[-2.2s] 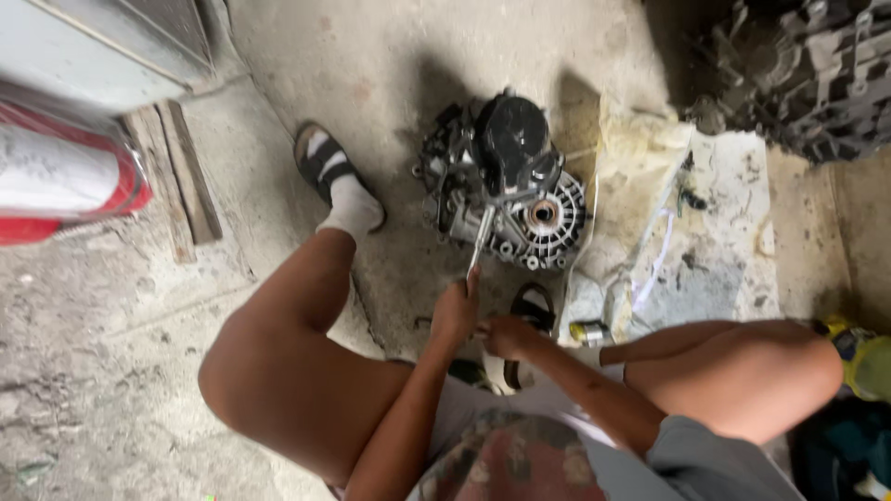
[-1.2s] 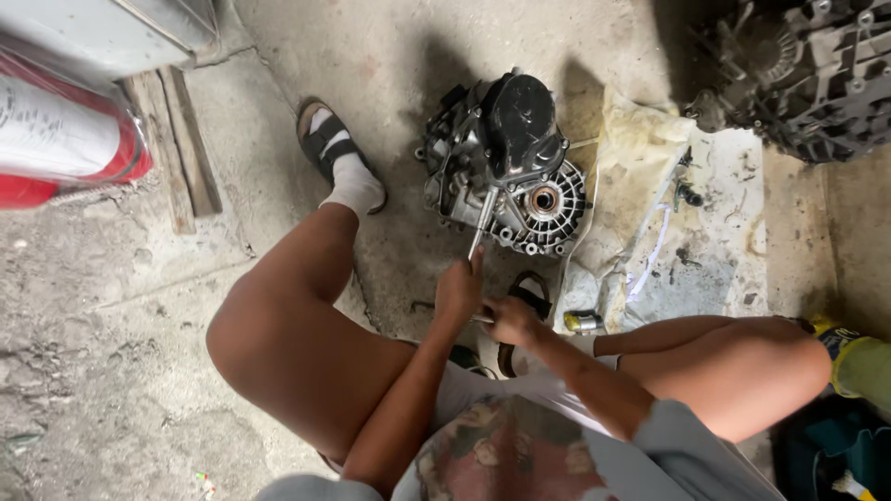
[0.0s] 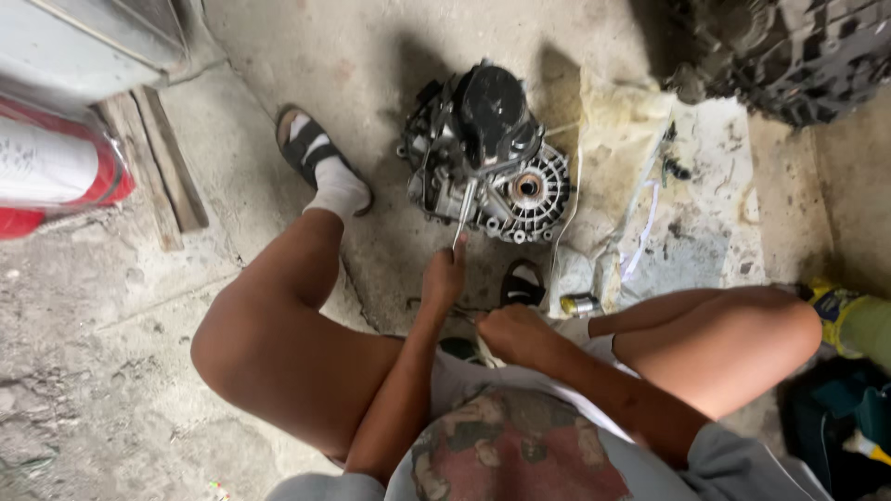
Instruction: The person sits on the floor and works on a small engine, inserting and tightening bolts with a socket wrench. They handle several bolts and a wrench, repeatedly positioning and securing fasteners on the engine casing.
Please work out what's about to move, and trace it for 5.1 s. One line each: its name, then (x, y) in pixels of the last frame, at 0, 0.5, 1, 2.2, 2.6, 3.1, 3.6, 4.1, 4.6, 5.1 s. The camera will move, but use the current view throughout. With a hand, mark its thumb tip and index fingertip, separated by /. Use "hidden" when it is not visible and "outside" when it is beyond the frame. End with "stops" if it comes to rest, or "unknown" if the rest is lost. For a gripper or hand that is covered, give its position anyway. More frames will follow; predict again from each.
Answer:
chrome ratchet wrench with extension and socket: (459, 234) (461, 232) (456, 238) (446, 239) (505, 256) (824, 281) (651, 294) (642, 296) (659, 289) (659, 289)
small dark bolt: hidden hidden hidden hidden hidden hidden (653, 261) (653, 261) (651, 267) (623, 253)
left hand: (462, 238)/(458, 269) (466, 241)/(459, 277) (453, 251)/(449, 289) (446, 254)/(440, 286) (498, 268)/(496, 300) (476, 173)/(465, 170) (388, 216)/(364, 206) (371, 205)/(365, 184) (379, 208)/(373, 189) (442, 203)/(414, 182)
right hand: (494, 337)/(494, 331) (481, 335)/(486, 321) (493, 332)/(507, 328) (453, 310)/(462, 305) (523, 365)/(533, 355) (783, 315)/(766, 329) (636, 309)/(635, 317) (638, 291)/(642, 299) (640, 261)/(648, 262) (779, 230)/(777, 231)

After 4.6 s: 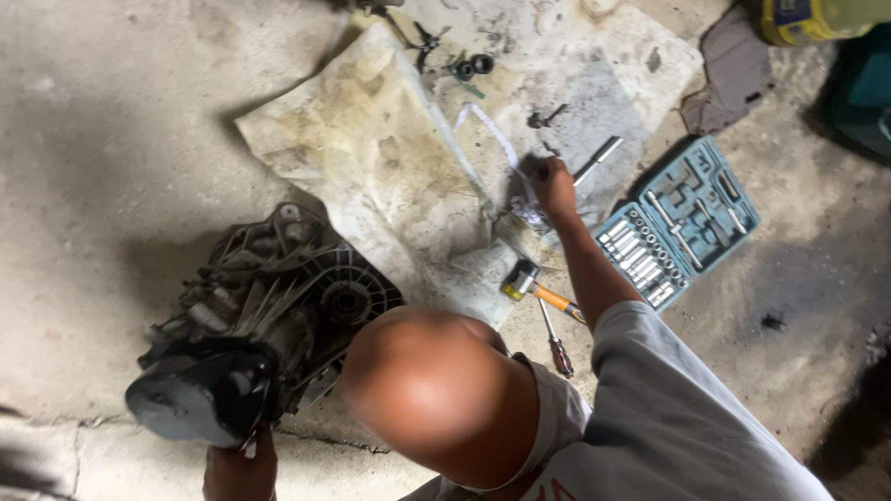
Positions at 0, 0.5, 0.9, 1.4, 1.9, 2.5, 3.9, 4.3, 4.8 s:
long dark bolt: (557, 113) (557, 113) (557, 113) (557, 113) (557, 113) (557, 113) (557, 113) (565, 105) (535, 231)
short dark bolt: (551, 150) (551, 150) (551, 150) (551, 150) hidden hidden (563, 164) hidden hidden
small dark bolt: (540, 170) (490, 215) (443, 258) (372, 322) (388, 353) (369, 367) hidden hidden hidden
left hand: (264, 423)/(247, 411) (272, 425)/(244, 416) (273, 491)/(235, 481) (284, 480)/(265, 472) (307, 440)/(286, 432) (339, 402)/(327, 394) (321, 428)/(311, 431) (321, 425)/(312, 425) (385, 383)/(394, 361)
right hand: (531, 163)/(540, 155) (587, 92)/(586, 93) (491, 255)/(489, 241) (387, 307)/(379, 293) (392, 327)/(391, 329) (376, 339)/(375, 338) (548, 151)/(553, 151) (537, 87)/(561, 105) (568, 181)/(562, 172)

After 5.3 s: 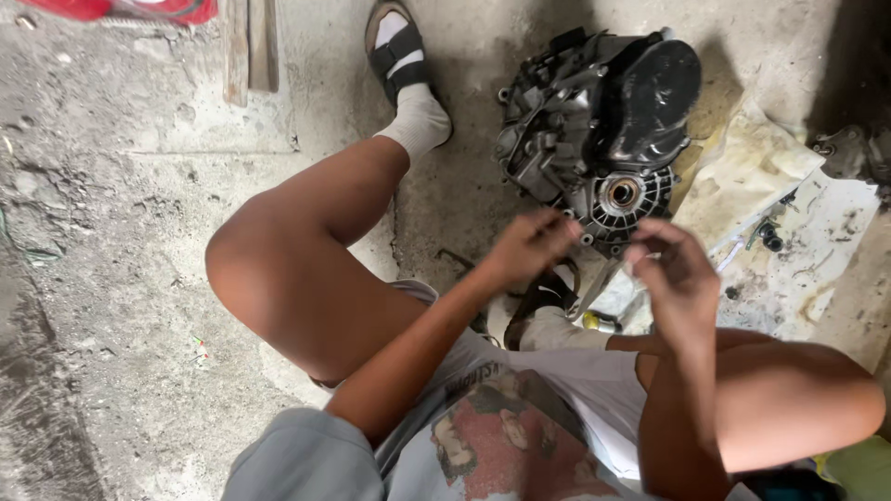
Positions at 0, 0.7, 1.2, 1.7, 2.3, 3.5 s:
small dark bolt: hidden (549, 137) (549, 131) (548, 124) (548, 117) (552, 115)
left hand: (578, 227)/(576, 231) (560, 134)/(556, 126) (565, 125)/(561, 123) (565, 113)/(559, 111) (555, 114)/(548, 117) (556, 109)/(551, 121)
right hand: (636, 253)/(650, 225) (678, 59)/(686, 62) (671, 51)/(680, 58) (663, 48)/(671, 58) stops

